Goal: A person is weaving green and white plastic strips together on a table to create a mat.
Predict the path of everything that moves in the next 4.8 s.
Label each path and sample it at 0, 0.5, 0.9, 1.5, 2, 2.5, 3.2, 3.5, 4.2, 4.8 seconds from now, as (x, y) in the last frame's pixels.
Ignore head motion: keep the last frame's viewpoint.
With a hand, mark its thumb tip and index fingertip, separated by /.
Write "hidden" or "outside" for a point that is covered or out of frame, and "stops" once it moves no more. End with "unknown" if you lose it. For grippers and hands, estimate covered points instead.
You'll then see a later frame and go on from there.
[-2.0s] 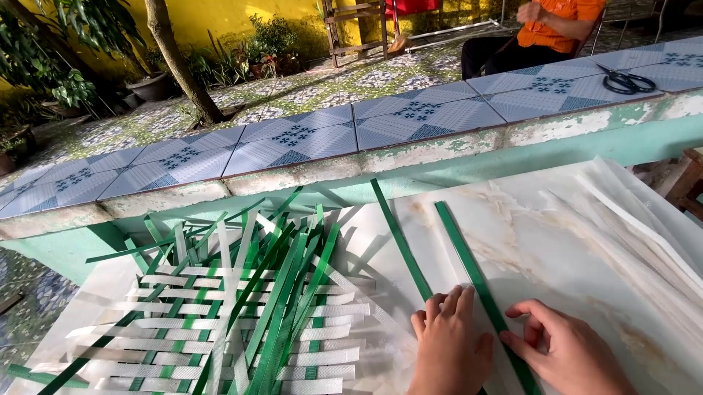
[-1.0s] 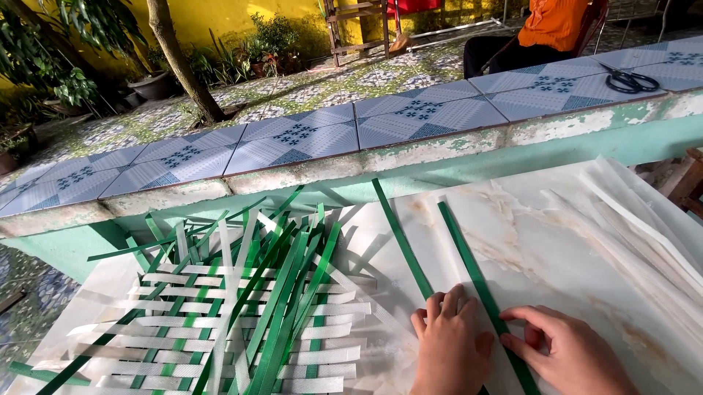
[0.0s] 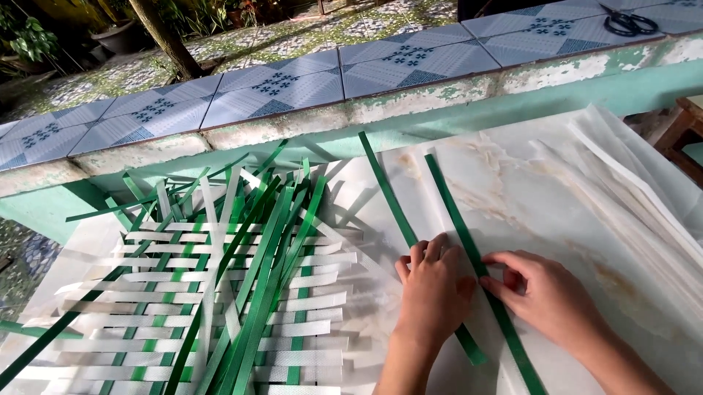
green plastic strip: (413, 242) (414, 244) (416, 243) (431, 253) (436, 259) (435, 265) (431, 261) (428, 261) (414, 255) (424, 254)
left hand: (464, 283)/(458, 267) (468, 262)/(441, 225) (453, 230)/(406, 206) (454, 282)/(437, 257) (462, 288)/(438, 264) (452, 281)/(432, 262) (430, 294)/(425, 274) (426, 288)/(431, 281) (414, 283)/(406, 260) (412, 265)/(411, 264)

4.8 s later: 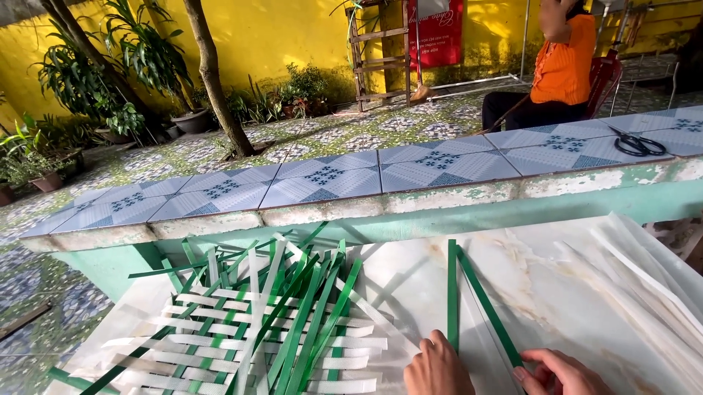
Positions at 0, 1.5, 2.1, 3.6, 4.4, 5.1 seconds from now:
green plastic strip: (454, 347) (461, 358) (452, 353) (468, 362) (463, 360) (488, 352)
left hand: (442, 357)/(441, 356) (462, 385)/(444, 365) (478, 379)/(452, 392) (475, 389)/outside (467, 374)/(455, 374) (490, 366)/(468, 335)
right hand: (513, 371)/(521, 361) (519, 371)/(522, 365) (520, 371)/(520, 365) (517, 376)/(525, 370) (519, 377)/(528, 373) (524, 377)/(525, 381)

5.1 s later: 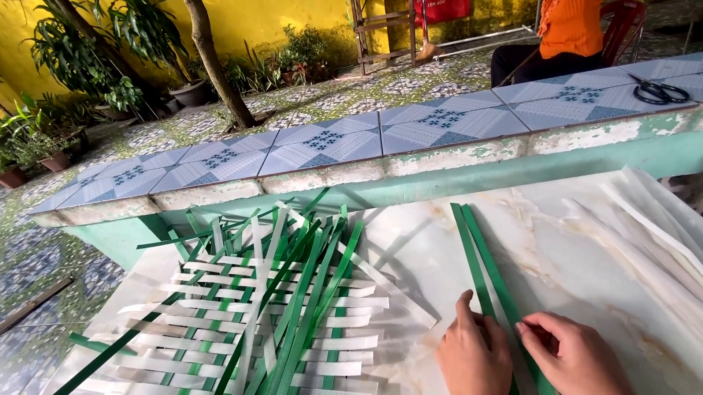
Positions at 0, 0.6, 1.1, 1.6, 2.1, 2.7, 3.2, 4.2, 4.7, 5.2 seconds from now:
green plastic strip: (488, 309) (503, 304) (496, 304) (497, 307) (482, 304) stops
green plastic strip: (513, 314) (515, 306) (512, 305) (515, 308) (506, 305) (498, 306) stops
left hand: (489, 322)/(468, 294) (506, 321)/(491, 294) (493, 312)/(488, 295) (500, 312)/(488, 295) (484, 306)/(474, 289) (494, 307)/(480, 289) stops
right hand: (523, 332)/(524, 336) (523, 329)/(518, 309) (528, 328)/(518, 308) (529, 322)/(518, 301) (527, 324)/(513, 310) (518, 325)/(505, 324) stops

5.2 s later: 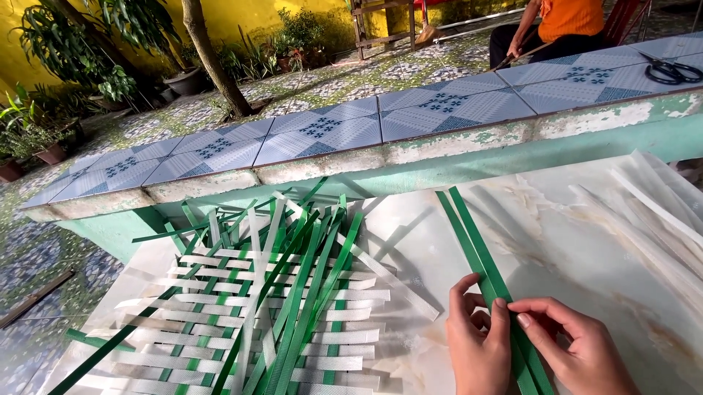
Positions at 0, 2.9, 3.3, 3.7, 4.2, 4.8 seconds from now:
green plastic strip: (489, 296) (454, 304) (484, 291) (505, 296) (501, 284) (513, 283)
green plastic strip: (501, 293) (466, 303) (493, 292) (519, 296) (512, 285) (522, 286)
left hand: (499, 300)/(484, 280) (483, 318)/(457, 291) (500, 301)/(474, 276) (504, 306)/(468, 268) (511, 308)/(475, 267) (517, 307)/(500, 272)
right hand: (526, 320)/(510, 315) (497, 353)/(501, 338) (512, 341)/(543, 359) (521, 324)/(509, 334) (520, 324)/(499, 325) (524, 321)/(498, 311)

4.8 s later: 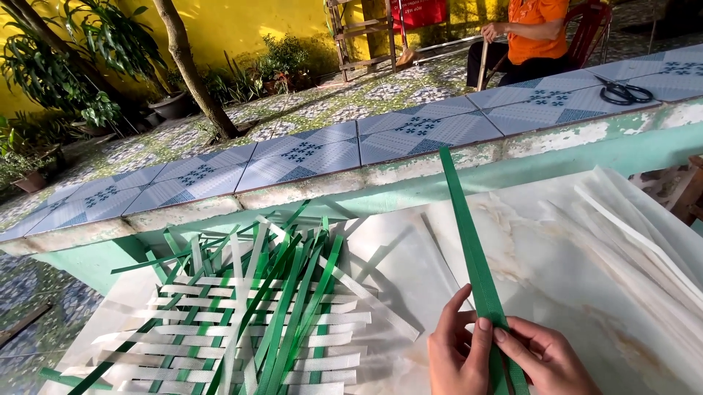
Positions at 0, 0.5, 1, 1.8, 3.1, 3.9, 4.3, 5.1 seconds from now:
green plastic strip: (481, 296) (483, 311) (487, 314) (492, 319) (491, 318) (486, 318) (490, 322) (493, 321)
green plastic strip: (492, 298) (492, 311) (493, 313) (491, 321) stops
left hand: (484, 319)/(470, 286) (492, 320)/(470, 288) (501, 324)/(472, 293) (453, 319)/(498, 339) (489, 323)/(495, 350) (454, 317)/(497, 350) (440, 325)/(507, 340) (497, 323)/(482, 361)
right hand: (495, 332)/(471, 324) (502, 317)/(477, 327) (557, 306)/(495, 318) (572, 312)/(482, 331) (547, 311)/(491, 331) (498, 332)/(469, 340) (528, 314)/(481, 345) (502, 318)/(503, 356)

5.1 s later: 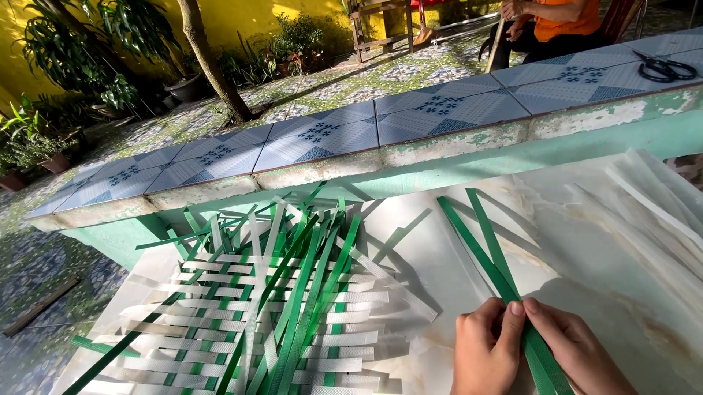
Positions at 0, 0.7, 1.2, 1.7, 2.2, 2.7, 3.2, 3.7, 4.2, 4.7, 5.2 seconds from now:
green plastic strip: (515, 302) (508, 299) (512, 289) (515, 288) (520, 292) (523, 295) (506, 284) (480, 278) (475, 271) (466, 281) (468, 282)
green plastic strip: (512, 302) (507, 300) (513, 291) (517, 290) (523, 294) (526, 297) (518, 286) (516, 268) (519, 251) (560, 283) (551, 286)
left hand: (520, 303)/(503, 340) (506, 302)/(505, 331) (536, 315)/(524, 304) (536, 315)/(531, 311) (528, 314)/(532, 313) (522, 305)/(538, 313) (515, 297)/(521, 286) (493, 292)/(489, 287) (480, 282)/(472, 277) (467, 284)/(469, 279) (471, 286)/(461, 262)
right hand: (525, 299)/(524, 336) (537, 296)/(503, 310) (529, 319)/(525, 302) (530, 320)/(525, 307) (530, 320)/(513, 310) (534, 306)/(516, 326) (531, 309)/(512, 296) (508, 304)/(493, 302) (486, 292)/(471, 291) (565, 276)/(528, 275) (550, 288)/(546, 254)

